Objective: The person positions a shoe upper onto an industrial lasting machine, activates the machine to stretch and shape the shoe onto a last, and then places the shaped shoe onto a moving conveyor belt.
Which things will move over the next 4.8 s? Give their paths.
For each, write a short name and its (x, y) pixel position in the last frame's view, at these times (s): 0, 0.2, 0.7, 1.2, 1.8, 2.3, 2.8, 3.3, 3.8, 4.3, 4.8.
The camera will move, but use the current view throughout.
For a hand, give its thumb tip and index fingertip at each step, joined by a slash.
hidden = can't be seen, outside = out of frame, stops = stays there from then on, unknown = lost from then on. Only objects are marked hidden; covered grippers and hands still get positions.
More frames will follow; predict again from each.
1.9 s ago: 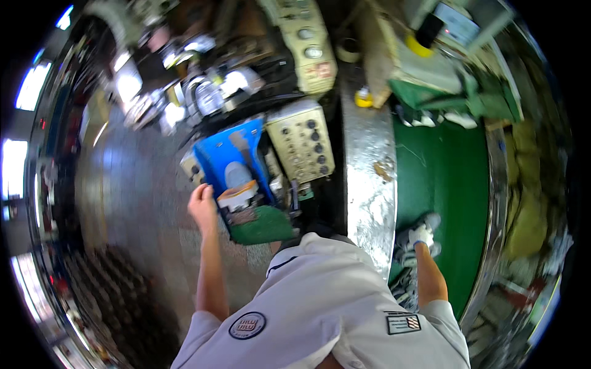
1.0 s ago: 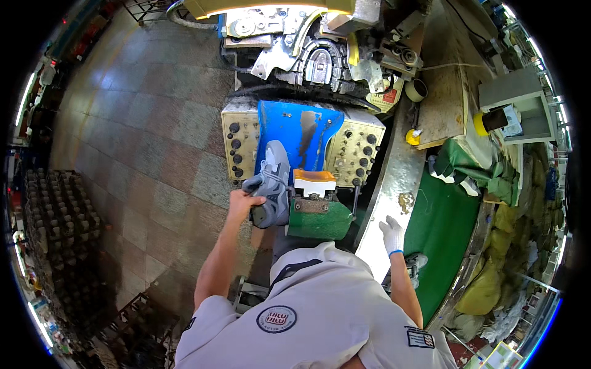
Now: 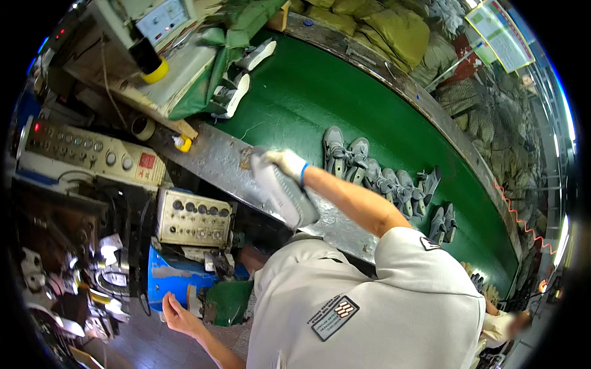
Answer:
grey sneaker on a last: (284, 191) (307, 153) (323, 146) stops
grey sneaker on a last: (230, 96) (230, 96) (230, 96) (239, 107) (183, 256) (143, 296) (138, 291) (140, 288) (148, 285) (151, 283) (127, 292)
left hand: (169, 300)/(168, 296) (178, 295)/(174, 296) (188, 298)/(187, 299) (188, 293)/(187, 293) (153, 265)/(157, 257) (134, 311)/(129, 304) (139, 300)/(139, 289) (140, 299)/(141, 285) (139, 298)/(141, 281) (140, 300)/(146, 285) (149, 300)/(139, 308)
right hand: (260, 161)/(259, 166) (292, 140)/(307, 135) (257, 120)/(266, 121) (235, 110)/(241, 111) (188, 234)/(184, 238) (137, 277)/(134, 278) (130, 276)/(131, 276) (131, 274)/(133, 276) (136, 275)/(137, 272) (140, 272)/(142, 269) (182, 255)/(171, 251)

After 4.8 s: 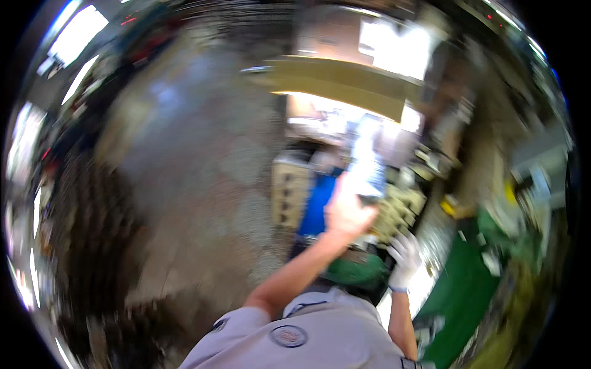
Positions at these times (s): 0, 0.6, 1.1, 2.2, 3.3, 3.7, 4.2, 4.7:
grey sneaker on a last: (367, 161) (369, 148) (368, 143) (397, 272) (424, 327) stops
left hand: (374, 204)/(357, 180) (377, 203)/(349, 173) (374, 195)/(350, 165) (451, 272)/(447, 270) (270, 245)/(274, 250) (266, 211)/(280, 217) (257, 216)/(264, 228) (260, 219)/(268, 229)
right hand: (408, 247)/(408, 233) (420, 208)/(406, 191) (425, 205)/(412, 189) (466, 289)/(465, 268) (402, 298)/(402, 295) (387, 284)/(385, 288) (399, 257)/(383, 259) (411, 249)/(390, 251)

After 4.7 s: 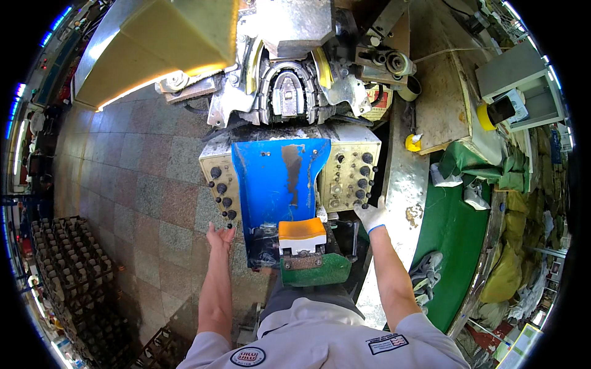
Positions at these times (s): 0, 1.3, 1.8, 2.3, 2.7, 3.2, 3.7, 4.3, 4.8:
grey sneaker on a last: (445, 177) (445, 177) (445, 177) (445, 177) (445, 177) (445, 177) (448, 187) (435, 229) (328, 188)
left hand: (211, 220)/(224, 226) (218, 216)/(227, 222) (213, 214)/(223, 217) (217, 220)/(224, 225) (215, 216)/(220, 219) (221, 210)/(227, 204) (279, 220)/(276, 216) (342, 194)/(337, 186) (286, 165)/(281, 153)
right hand: (384, 198)/(362, 205) (377, 203)/(365, 214) (376, 202)/(364, 211) (380, 196)/(364, 199) (375, 209)/(365, 218) (420, 214)/(417, 217) (438, 179)/(440, 196) (423, 229)/(409, 215) (345, 185)/(335, 174)

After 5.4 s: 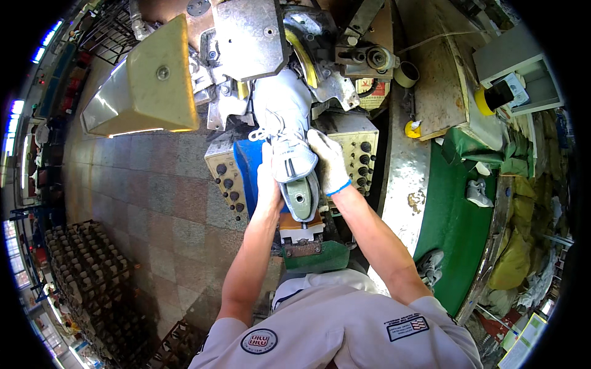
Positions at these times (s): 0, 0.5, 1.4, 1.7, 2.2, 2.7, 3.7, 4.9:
grey sneaker on a last: (289, 146) (286, 145) (288, 147) (285, 153) (277, 137) (279, 161) (284, 212) hidden
grey sneaker on a last: (477, 193) (477, 193) (477, 193) (477, 193) (477, 193) (476, 199) (326, 191) (286, 143)
left hand: (266, 147)/(284, 144) (267, 145)/(280, 144) (261, 143)/(287, 145) (245, 165)/(253, 155) (275, 161)/(257, 150) (258, 163)/(239, 151) (280, 160)/(280, 145) (256, 139)/(279, 142)
right hand: (311, 134)/(301, 128) (313, 132)/(299, 133) (309, 132)/(298, 139) (375, 168)/(362, 160) (449, 224)/(444, 223) (474, 198)/(471, 207) (342, 173)/(330, 163) (303, 133)/(294, 127)

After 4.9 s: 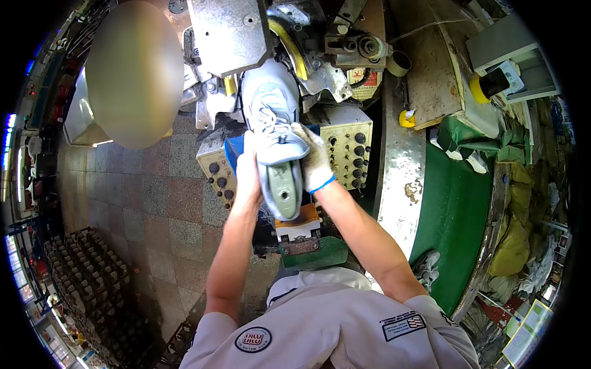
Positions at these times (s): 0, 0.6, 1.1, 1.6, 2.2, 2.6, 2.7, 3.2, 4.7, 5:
grey sneaker on a last: hidden hidden hidden (272, 202) (267, 218) (285, 262) (321, 242) (417, 236) (431, 256) (431, 256)
grey sneaker on a last: (447, 148) (447, 148) (447, 148) (447, 148) (447, 148) (447, 148) (447, 148) (447, 148) (360, 200) (305, 182)
left hand: (245, 137)/(269, 139) (250, 136)/(277, 136) (250, 138)/(276, 140) (278, 218)/(259, 214) (268, 240)/(260, 224) (259, 269)/(273, 238) (298, 242)/(295, 223) (425, 226)/(418, 216) (360, 169)/(355, 161) (274, 157)/(272, 151)
right hand: (292, 128)/(284, 122) (299, 126)/(289, 125) (295, 129)/(288, 131) (390, 186)/(381, 170) (381, 198)/(380, 183) (341, 229)/(313, 206) (373, 218)/(350, 202) (448, 222)/(440, 214) (391, 199)/(375, 190) (337, 171)/(324, 160)

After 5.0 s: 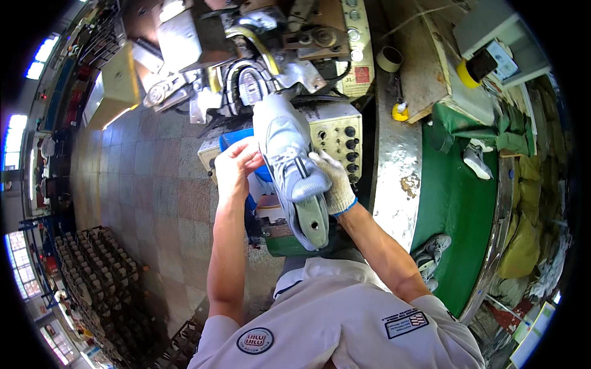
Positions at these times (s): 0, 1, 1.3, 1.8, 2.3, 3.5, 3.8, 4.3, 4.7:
grey sneaker on a last: hidden hidden hidden hidden (270, 188) (417, 213) (440, 227) stops
grey sneaker on a last: (293, 171) (267, 130) (270, 130) (273, 128) (285, 119) (235, 128) (231, 152) (269, 178) (298, 197)
grey sneaker on a last: (477, 161) (477, 161) (477, 161) (477, 161) (477, 161) (477, 161) (477, 161) (481, 182) (458, 191)
left hand: (257, 143)/(257, 139) (242, 133)/(262, 130) (244, 133)/(264, 130) (240, 138)/(259, 137) (284, 197)/(264, 194) (265, 153)/(241, 141) (225, 186)/(223, 177) (252, 189)/(253, 190) (271, 176)/(265, 173)
right hand: (313, 154)/(304, 146) (280, 113)/(275, 112) (280, 115)/(276, 115) (286, 114)/(280, 118) (377, 186)/(373, 175) (428, 186)/(428, 180) (454, 191)/(456, 200) (470, 167)/(467, 179) (449, 205)/(441, 191)

